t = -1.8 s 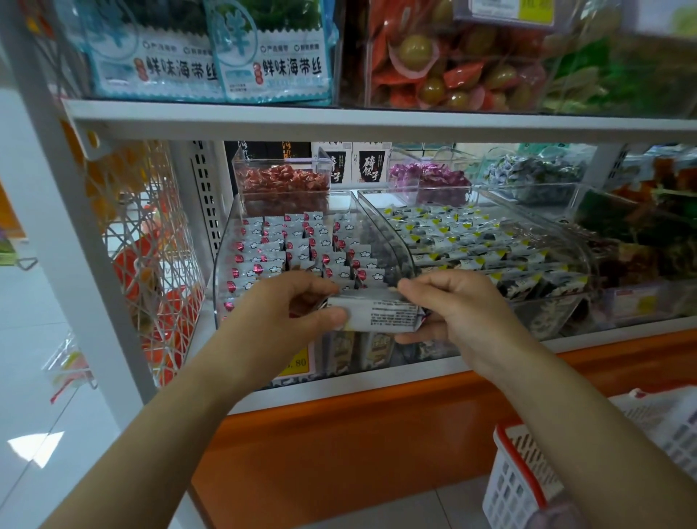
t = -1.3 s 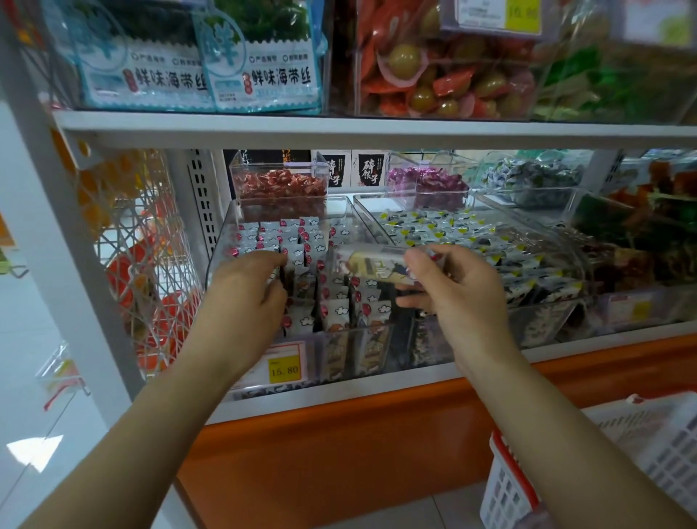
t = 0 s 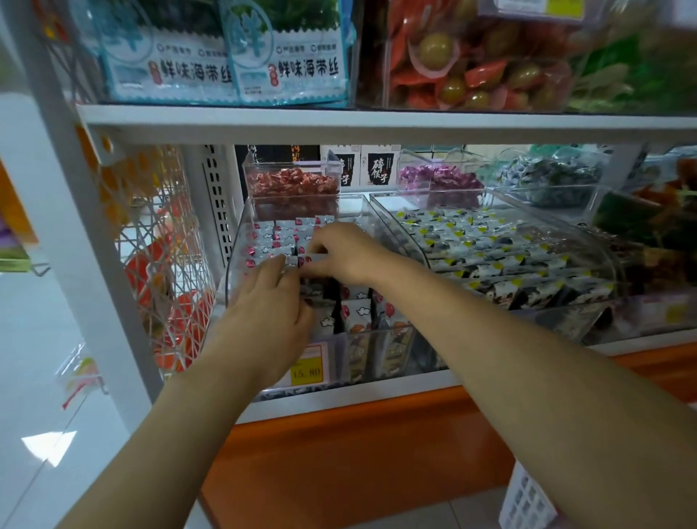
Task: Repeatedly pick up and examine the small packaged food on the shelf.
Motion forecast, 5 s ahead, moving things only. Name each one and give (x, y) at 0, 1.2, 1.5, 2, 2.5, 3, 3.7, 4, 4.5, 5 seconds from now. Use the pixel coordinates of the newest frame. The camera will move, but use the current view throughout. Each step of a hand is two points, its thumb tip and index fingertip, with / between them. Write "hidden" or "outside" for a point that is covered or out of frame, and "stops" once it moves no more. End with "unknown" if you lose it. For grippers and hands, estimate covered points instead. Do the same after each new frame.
small cartoon-printed snack packet: hidden (325, 229) (378, 261) (376, 262) (380, 274) (394, 288) (359, 285) (409, 251) (411, 250) (367, 228)
left hand: (304, 292)/(299, 264) (318, 286)/(298, 262) (325, 263)/(310, 230) (317, 256)/(337, 279) (334, 266)/(345, 270) (358, 284)/(367, 259) (316, 254)/(320, 285) (299, 255)/(301, 232) (328, 274)/(324, 274) (317, 283)/(310, 290)
right hand: (295, 266)/(319, 272) (344, 203)/(349, 209) (428, 241)/(429, 248) (429, 255)/(420, 257) (418, 265)/(412, 261) (421, 264)/(419, 281) (377, 295)/(379, 250) (431, 240)/(432, 245) (430, 239)/(430, 240) (365, 214)/(387, 212)

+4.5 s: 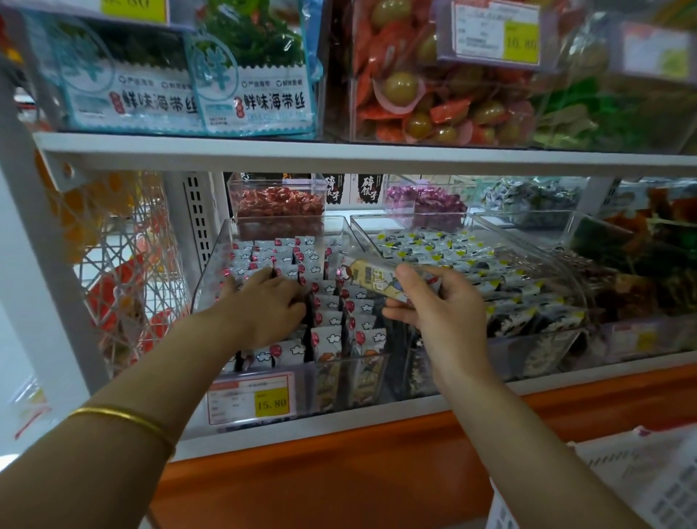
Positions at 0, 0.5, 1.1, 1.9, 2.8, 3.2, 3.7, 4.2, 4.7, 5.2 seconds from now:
small cartoon-printed snack packet: (383, 277) (338, 255) hidden hidden hidden hidden hidden hidden hidden hidden
small cartoon-printed snack packet: hidden hidden hidden (292, 271) (353, 297) (344, 291) (358, 305) (373, 320) (358, 327) (372, 288)
left hand: (302, 298)/(300, 297) (289, 309)/(283, 314) (287, 303)/(282, 276) (280, 296)/(275, 283) (296, 281)/(310, 303) (285, 282)/(288, 299) (316, 293)/(320, 291) (342, 314)/(346, 295) (325, 299)/(322, 322) (279, 266)/(284, 257)
right hand: (401, 267)/(403, 267) (336, 241)/(358, 240) (297, 284)/(286, 292) (292, 258)/(295, 265) (403, 291)/(394, 293) (398, 298)/(392, 286) (395, 301)/(390, 281) (398, 292)/(394, 309) (385, 299)/(380, 318) (392, 285)/(395, 267)

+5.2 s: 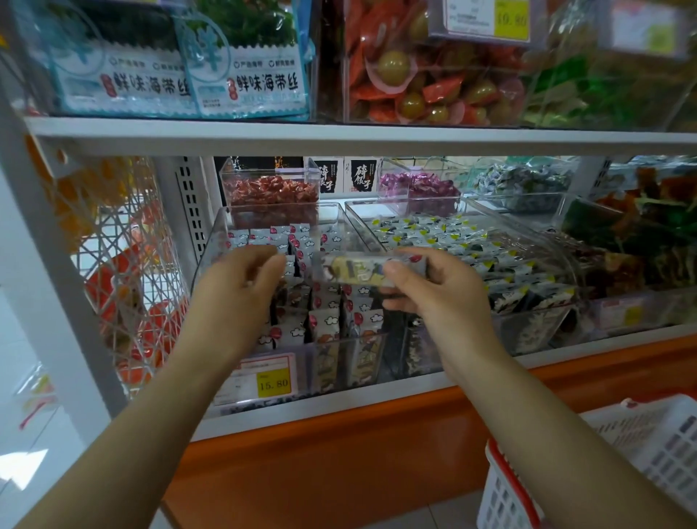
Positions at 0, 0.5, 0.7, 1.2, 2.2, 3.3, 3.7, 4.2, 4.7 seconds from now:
small cartoon-printed snack packet: (368, 269) (381, 254) (376, 254) (306, 229) (280, 260) hidden hidden hidden hidden
small cartoon-printed snack packet: hidden hidden hidden hidden hidden (320, 235) (333, 271) (340, 269) (351, 280)
left hand: (276, 249)/(281, 241) (308, 275)/(287, 287) (300, 284)/(294, 281) (287, 293)/(293, 268) (287, 280)/(285, 264) (262, 257)/(271, 246) (278, 263)/(295, 277) (284, 274)/(289, 273) (311, 279)/(311, 278)
right hand: (388, 265)/(390, 248) (398, 248)/(404, 245) (394, 247)/(399, 245) (307, 217)/(316, 212) (280, 254)/(276, 256) (361, 211)/(359, 215) (382, 266)/(373, 264) (396, 274)/(396, 263) (394, 273)/(395, 270)

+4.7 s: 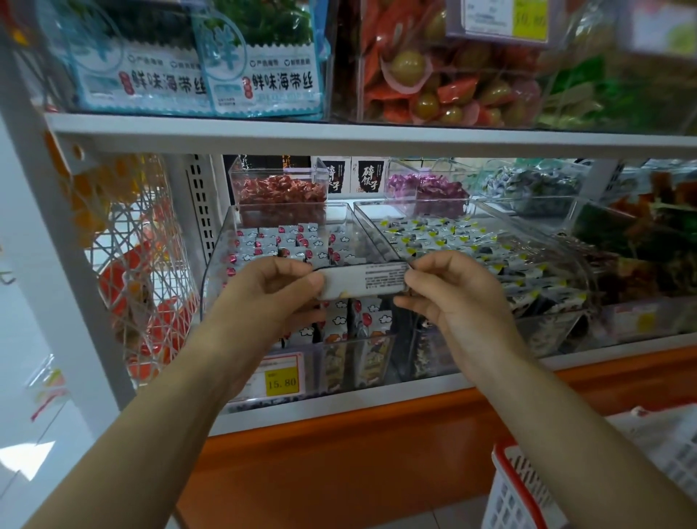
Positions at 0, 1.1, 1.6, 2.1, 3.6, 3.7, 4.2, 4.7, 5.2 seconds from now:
small cartoon-printed snack packet: (362, 280) (358, 301) (369, 266) (392, 250) hidden hidden hidden hidden hidden
small cartoon-printed snack packet: hidden hidden hidden hidden hidden hidden (311, 211) (369, 274) (352, 273)
left hand: (322, 279)/(321, 278) (327, 270)/(323, 293) (316, 246)/(333, 241) (319, 257)/(304, 272) (316, 302)/(294, 254) (317, 298)/(295, 253) (307, 276)/(294, 258) (320, 269)/(325, 263) (295, 252)/(297, 275)
right hand: (404, 275)/(406, 271) (388, 270)/(385, 284) (387, 258)/(389, 247) (395, 239)/(414, 232) (283, 235)/(288, 228) (285, 231)/(290, 227) (336, 186)/(333, 192) (418, 260)/(409, 266) (402, 290)/(396, 275)

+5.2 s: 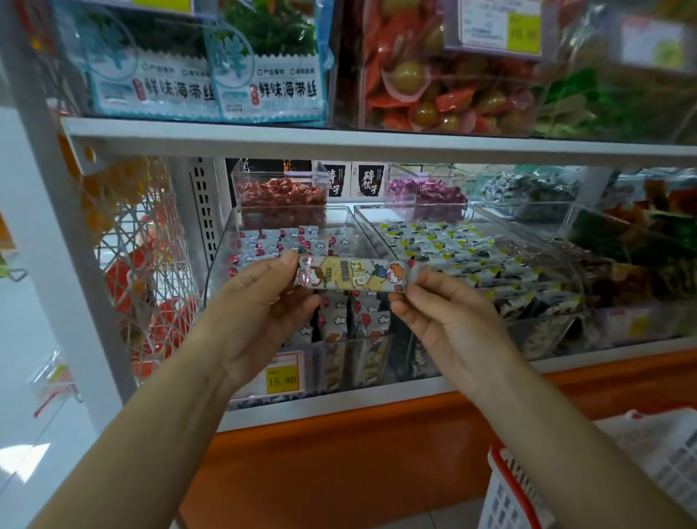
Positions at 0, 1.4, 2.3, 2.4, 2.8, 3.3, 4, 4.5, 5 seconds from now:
small cartoon-printed snack packet: (353, 274) (364, 286) (367, 305) (366, 306) (363, 309) (372, 305) (365, 298) (361, 252) (301, 214)
left hand: (298, 253)/(300, 275) (324, 285)/(328, 252) (349, 284)/(353, 275) (347, 283)/(350, 284) (336, 278)/(336, 304) (351, 300)/(352, 278) (326, 277)/(342, 269) (305, 264)/(298, 246) (321, 272)/(320, 259)
right hand: (401, 290)/(395, 276) (394, 281)/(385, 267) (387, 282)/(381, 291) (386, 284)/(381, 292) (386, 285)/(375, 294) (396, 283)/(401, 299) (402, 280)/(389, 291) (381, 245)/(384, 242) (304, 198)/(308, 195)

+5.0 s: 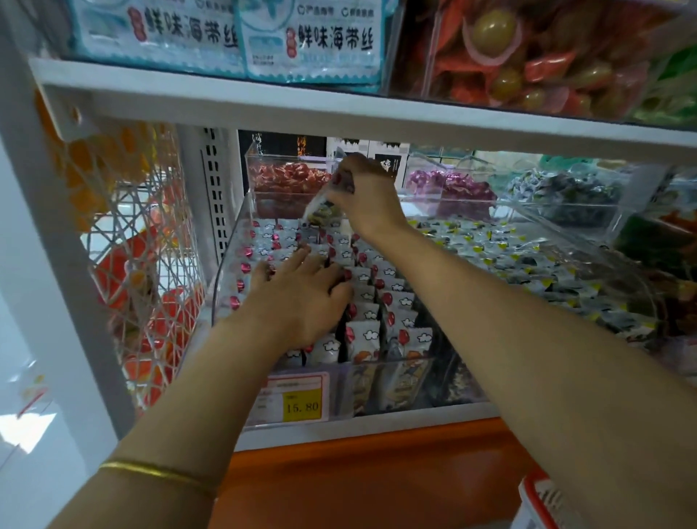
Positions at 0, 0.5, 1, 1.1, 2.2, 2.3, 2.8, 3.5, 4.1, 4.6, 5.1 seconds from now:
small cartoon-printed snack packet: (326, 204) (323, 211) (351, 195) (349, 199) (307, 218) (305, 226) hidden hidden hidden hidden hidden
small cartoon-printed snack packet: hidden hidden hidden hidden hidden hidden hidden (319, 200) (394, 274) (381, 275) (394, 289)
left hand: (348, 274)/(345, 257) (338, 269)/(329, 265) (335, 252)/(317, 224) (342, 253)/(319, 224) (344, 268)/(331, 244) (351, 284)/(340, 261) (342, 294)/(339, 257) (337, 274)/(338, 250) (334, 260)/(343, 258) (317, 259)/(326, 274) (327, 274)/(348, 259)
right hand: (330, 186)/(335, 182) (330, 194)/(334, 189) (364, 177)/(372, 173) (362, 178)/(369, 179) (298, 226)/(302, 209) (296, 229)/(300, 221) (318, 209)/(314, 205) (338, 176)/(337, 177) (454, 265)/(446, 273) (451, 277)/(426, 277) (460, 259)/(444, 278)

